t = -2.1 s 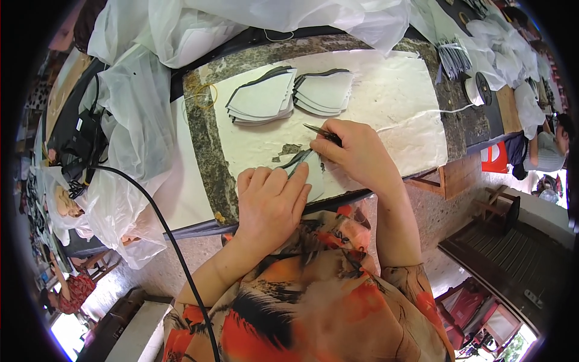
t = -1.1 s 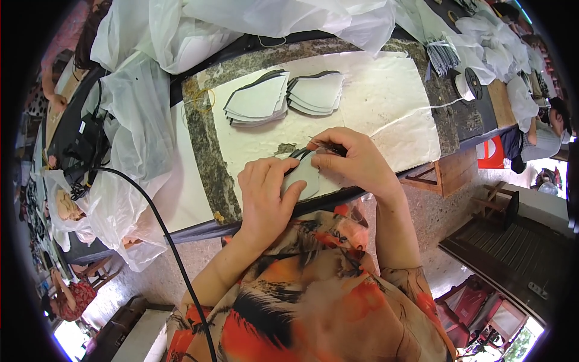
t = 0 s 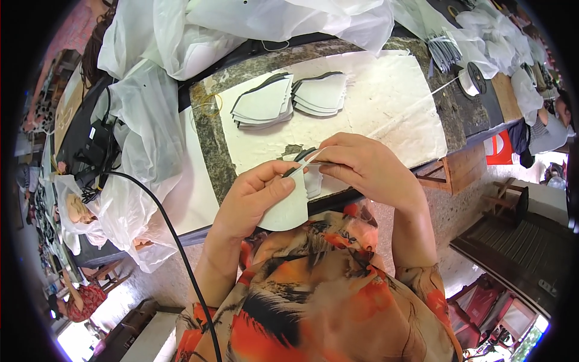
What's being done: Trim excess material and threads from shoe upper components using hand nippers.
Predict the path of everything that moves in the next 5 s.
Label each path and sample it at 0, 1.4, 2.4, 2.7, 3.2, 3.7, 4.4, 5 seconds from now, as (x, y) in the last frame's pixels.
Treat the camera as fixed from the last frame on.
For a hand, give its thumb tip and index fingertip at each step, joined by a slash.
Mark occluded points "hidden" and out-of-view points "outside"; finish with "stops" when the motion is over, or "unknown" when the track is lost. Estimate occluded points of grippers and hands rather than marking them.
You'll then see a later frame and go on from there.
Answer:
black thread nippers: (324, 163) (338, 150) (313, 215) (307, 225) (313, 219) (312, 168) (309, 157) (311, 156)
grey black-edged shoe upper piece: (286, 205) (309, 189) (321, 92) stops
grey black-edged shoe upper piece: (313, 181) (313, 181) (313, 181) (313, 181) (313, 181) (296, 181) (300, 183) (304, 183)
thin white tape strip: (398, 122) (416, 107) (404, 130) (401, 137) (400, 139) (397, 120) (401, 118) (404, 116)
left hand: (291, 180)/(302, 171) (313, 181)/(303, 139) (293, 191)/(298, 175) (291, 199)/(296, 195) (291, 205)/(292, 202) (291, 206)/(291, 188) (291, 202)/(291, 187) (295, 195)/(291, 186)
right hand: (326, 169)/(318, 159) (319, 162)/(322, 169) (313, 210)/(305, 204) (312, 228)/(302, 219) (307, 230)/(303, 219) (299, 174)/(305, 175) (301, 162)/(309, 160) (309, 162)/(315, 158)

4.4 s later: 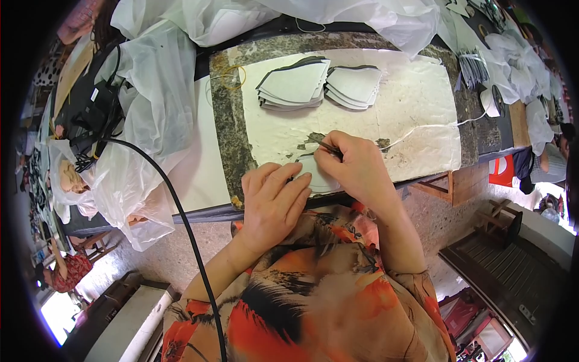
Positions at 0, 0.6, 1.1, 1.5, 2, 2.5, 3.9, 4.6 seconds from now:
black thread nippers: (329, 148) (332, 147) (335, 138) (343, 129) (357, 123) (360, 127) (373, 135) (365, 134)
grey black-edged shoe upper piece: (316, 174) (320, 174) (325, 172) (325, 168) (326, 166) (320, 166) (320, 176) (318, 182)
thin white tape strip: (429, 126) (432, 124) (438, 124) stops
left hand: (304, 192)/(307, 177) (309, 186)/(307, 176) (311, 184)/(315, 159) (309, 185)/(314, 160) (308, 185)/(313, 160) (307, 183)/(301, 142) (301, 179)/(304, 146) (300, 184)/(308, 154)
right hand: (321, 152)/(328, 151) (330, 154)/(335, 150) (336, 143)/(341, 140) (341, 135)/(346, 133) (351, 132)/(354, 136) (344, 143)/(345, 133) (350, 151)/(354, 143) (346, 146)/(346, 141)

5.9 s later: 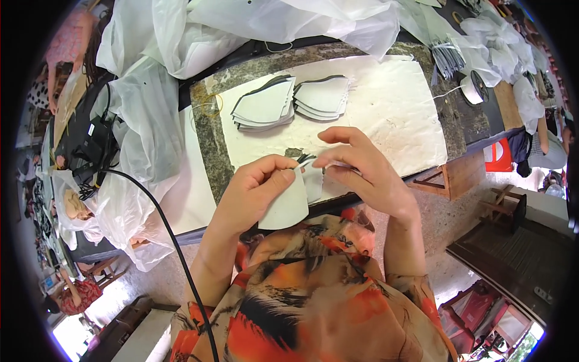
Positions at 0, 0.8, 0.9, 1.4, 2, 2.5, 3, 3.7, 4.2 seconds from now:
black thread nippers: (342, 167) (311, 154) (311, 153) (334, 141) (342, 143) (365, 124) (364, 87) (326, 171) (295, 225)
grey black-edged shoe upper piece: (286, 201) (299, 197) (299, 197) (292, 196) (304, 194) (317, 171) (322, 99) stops
thin white tape strip: (412, 112) (413, 119) (414, 119) (420, 120) (414, 114) (441, 105) (444, 111) (420, 132) (415, 132)
left hand: (295, 176)/(298, 179) (299, 170)/(304, 164) (301, 168)/(306, 162) (295, 169)/(300, 159) (297, 180)/(298, 181) (281, 165)/(294, 162) (293, 202)/(287, 170) (291, 199)/(288, 172) (285, 206)/(288, 199)
right hand: (331, 168)/(324, 154) (320, 152)/(315, 165) (322, 144)/(316, 167) (328, 137)/(323, 162) (317, 158)/(319, 163) (339, 130)/(340, 135) (349, 84)/(355, 84) (318, 179)/(318, 163) (302, 229)/(297, 217)

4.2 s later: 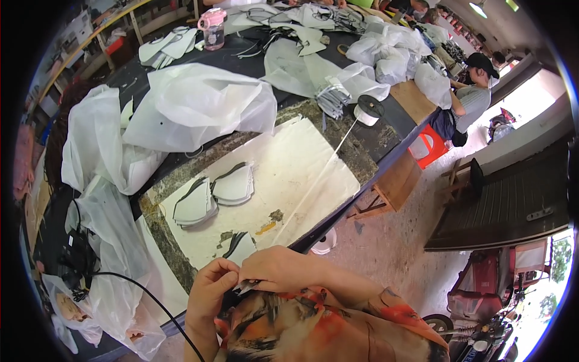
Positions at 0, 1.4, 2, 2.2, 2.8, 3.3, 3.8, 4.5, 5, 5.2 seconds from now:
black thread nippers: (248, 285) (242, 242) (247, 237) (248, 232) (249, 226) (249, 218) (256, 214) (254, 223) (269, 225) (266, 228)
thin white tape strip: (317, 179) (305, 185) (307, 183) (309, 181) (311, 179) (315, 173) (319, 171) (324, 173) (323, 175) (319, 177)
left hand: (236, 273)/(237, 267) (242, 279)/(240, 267) (243, 273)/(240, 267) (242, 272)/(239, 261) (241, 270)/(237, 250) (244, 272)/(240, 245) (246, 271)/(240, 244) (254, 264)/(239, 243) (253, 262)/(239, 250) (248, 258)/(239, 253)
right hand: (254, 287)/(247, 279) (238, 248)/(243, 243) (244, 243)/(247, 236) (246, 236)/(250, 230) (246, 232)/(250, 227) (248, 224)/(250, 217) (254, 222)/(259, 216) (259, 226)/(260, 219) (258, 239)/(259, 231) (256, 243)/(254, 234)

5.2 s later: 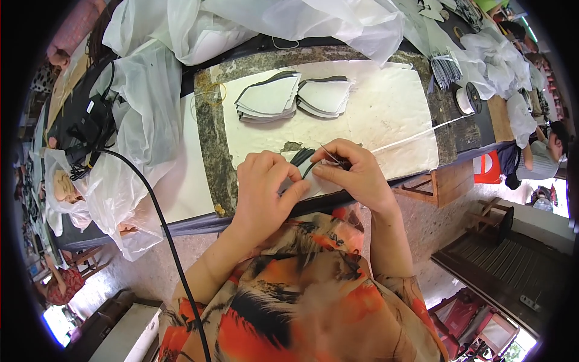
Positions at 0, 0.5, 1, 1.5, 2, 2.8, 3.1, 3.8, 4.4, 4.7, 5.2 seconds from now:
black thread nippers: (336, 160) (347, 158) (322, 166) (324, 158) (326, 150) (343, 134) (380, 108) (339, 146) (320, 196) (296, 223) (319, 182)
grey black-edged shoe upper piece: (309, 182) (297, 190) (289, 201) (291, 197) (294, 199) (308, 179) (330, 141) (325, 93) stops
grey black-edged shoe upper piece: hidden hidden (303, 170) (303, 170) (303, 170) (303, 170) (303, 170) (303, 170) (303, 170) (303, 170) (287, 177)
thin white tape strip: (418, 135) (419, 128) (415, 131) (413, 130) (409, 127) (410, 120) (434, 108) (419, 124) (401, 141) (394, 143) (397, 136)
left hand: (301, 186)/(294, 176) (300, 174)/(295, 171) (295, 175)/(294, 175) (296, 171)/(293, 170) (300, 175)/(296, 173) (297, 179)/(293, 183) (293, 176)/(297, 165) (285, 198)/(281, 167) (286, 194)/(281, 160) (294, 196)/(298, 186) (278, 200)/(277, 191)
right hand: (317, 173)/(319, 162) (328, 167)/(319, 155) (329, 171)/(322, 157) (326, 147)/(321, 171) (307, 160)/(314, 167) (319, 142)/(324, 149) (355, 111)/(354, 117) (329, 145)/(328, 127) (309, 196)/(309, 184) (303, 223)/(295, 212) (298, 188)/(301, 188)

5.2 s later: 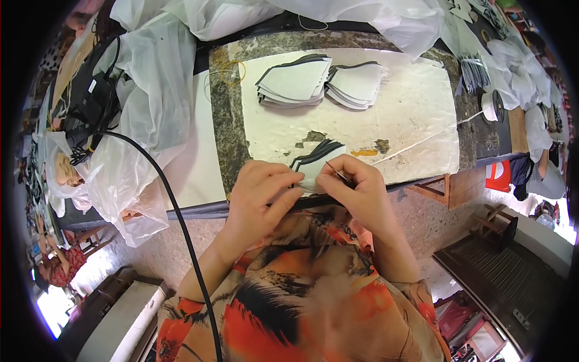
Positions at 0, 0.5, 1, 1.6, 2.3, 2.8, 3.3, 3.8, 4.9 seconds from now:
black thread nippers: (342, 176) (324, 157) (326, 157) (342, 147) (351, 137) (353, 139) (356, 149) (362, 154) (374, 135)
grey black-edged shoe upper piece: (313, 172) (310, 177) (315, 178) (324, 171) (337, 168) (334, 167) (334, 170) (329, 176) (325, 173)
thin white tape strip: (428, 138) (429, 132) (432, 132) (434, 130) (440, 129) (442, 134) (446, 136) (439, 130) (443, 123)
left hand: (297, 192)/(296, 183) (297, 196)/(303, 181) (302, 191)/(304, 181) (303, 185)/(314, 164) (309, 188)/(327, 156) (322, 188)/(320, 155) (322, 187)/(316, 152) (324, 182)/(319, 153) (296, 156)/(304, 151)
right hand: (319, 182)/(322, 181) (317, 161)/(323, 158) (320, 162)/(327, 159) (337, 153)/(344, 148) (345, 143)/(352, 141) (349, 143)/(357, 141) (347, 155)/(354, 146) (342, 167)/(345, 164) (344, 153)/(351, 140)

